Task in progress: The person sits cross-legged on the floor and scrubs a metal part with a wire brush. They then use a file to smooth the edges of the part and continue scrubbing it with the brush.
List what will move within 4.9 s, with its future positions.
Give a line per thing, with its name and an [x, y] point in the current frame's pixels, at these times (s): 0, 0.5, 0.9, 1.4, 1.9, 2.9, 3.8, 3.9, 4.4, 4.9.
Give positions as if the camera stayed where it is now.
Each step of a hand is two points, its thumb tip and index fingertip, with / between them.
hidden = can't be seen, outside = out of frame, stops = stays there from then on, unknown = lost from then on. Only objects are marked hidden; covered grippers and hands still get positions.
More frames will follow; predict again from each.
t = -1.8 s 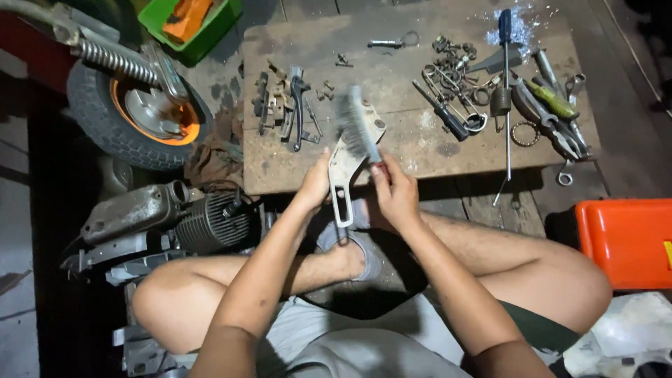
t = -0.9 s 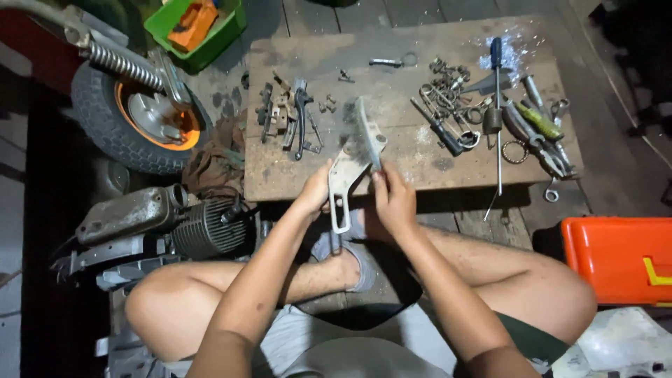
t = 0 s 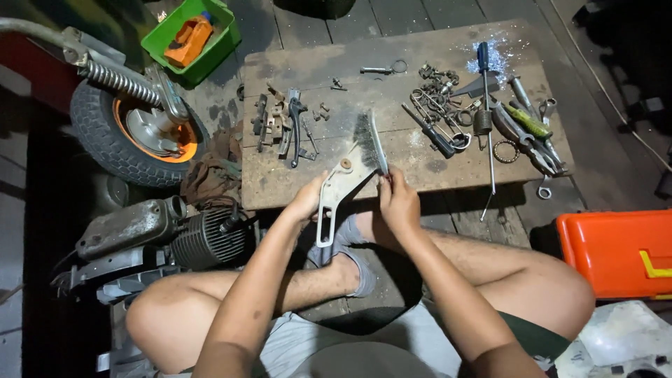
pale slotted metal bracket: [342, 180] [344, 183] [343, 180] [347, 177] [352, 178] [354, 176] [362, 182] [363, 183] [365, 186] [369, 180]
wire brush: [378, 155] [351, 177] [370, 159] [363, 157] [375, 142] [372, 146] [378, 176] [376, 169] [378, 191] [380, 172]
left hand: [324, 174]/[329, 193] [326, 176]/[329, 195] [328, 175]/[332, 193] [330, 170]/[336, 189] [332, 177]/[341, 194] [334, 173]/[346, 188] [342, 176]/[352, 191] [344, 178]/[355, 193] [344, 178]/[355, 192] [350, 176]/[360, 189]
right hand: [378, 183]/[383, 173] [368, 197]/[373, 186] [375, 189]/[380, 177] [374, 183]/[381, 173] [378, 170]/[382, 145] [374, 172]/[378, 153] [386, 195]/[392, 176] [384, 187]/[391, 168] [387, 202]/[395, 188] [384, 193]/[391, 177]

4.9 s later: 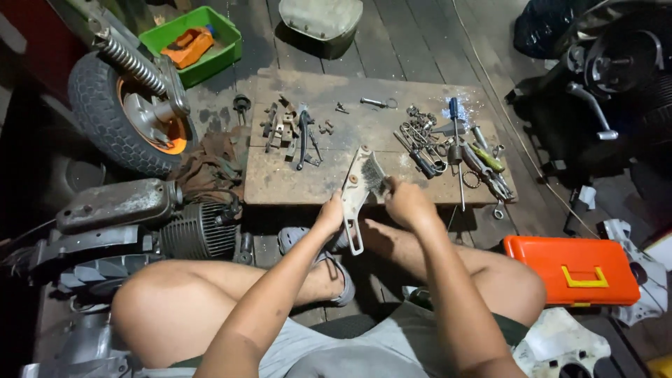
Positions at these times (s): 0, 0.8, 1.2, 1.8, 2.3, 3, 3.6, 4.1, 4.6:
wire brush: [381, 181] [382, 197] [382, 181] [383, 180] [386, 192] [387, 189] [387, 194] [384, 184] [385, 194]
right hand: [386, 197]/[388, 187] [395, 209]/[393, 195] [393, 204]/[394, 186] [394, 205]/[394, 190] [398, 200]/[397, 191] [398, 205]/[400, 192] [397, 204]/[400, 194] [395, 209]/[397, 190] [395, 207]/[401, 196]

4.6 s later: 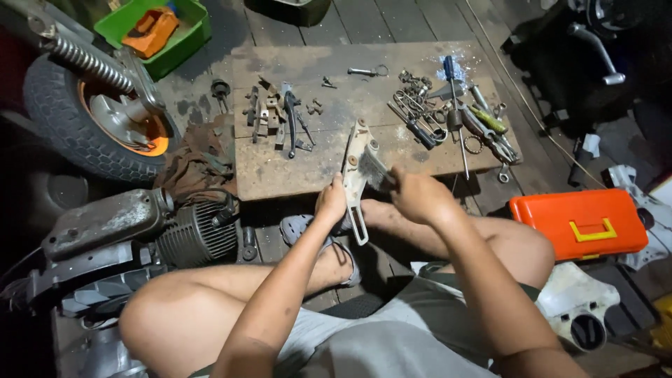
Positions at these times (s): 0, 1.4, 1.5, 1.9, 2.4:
right hand: [395, 188]/[399, 175] [390, 188]/[391, 177] [393, 187]/[395, 178] [385, 201]/[389, 194] [392, 185]/[390, 177]

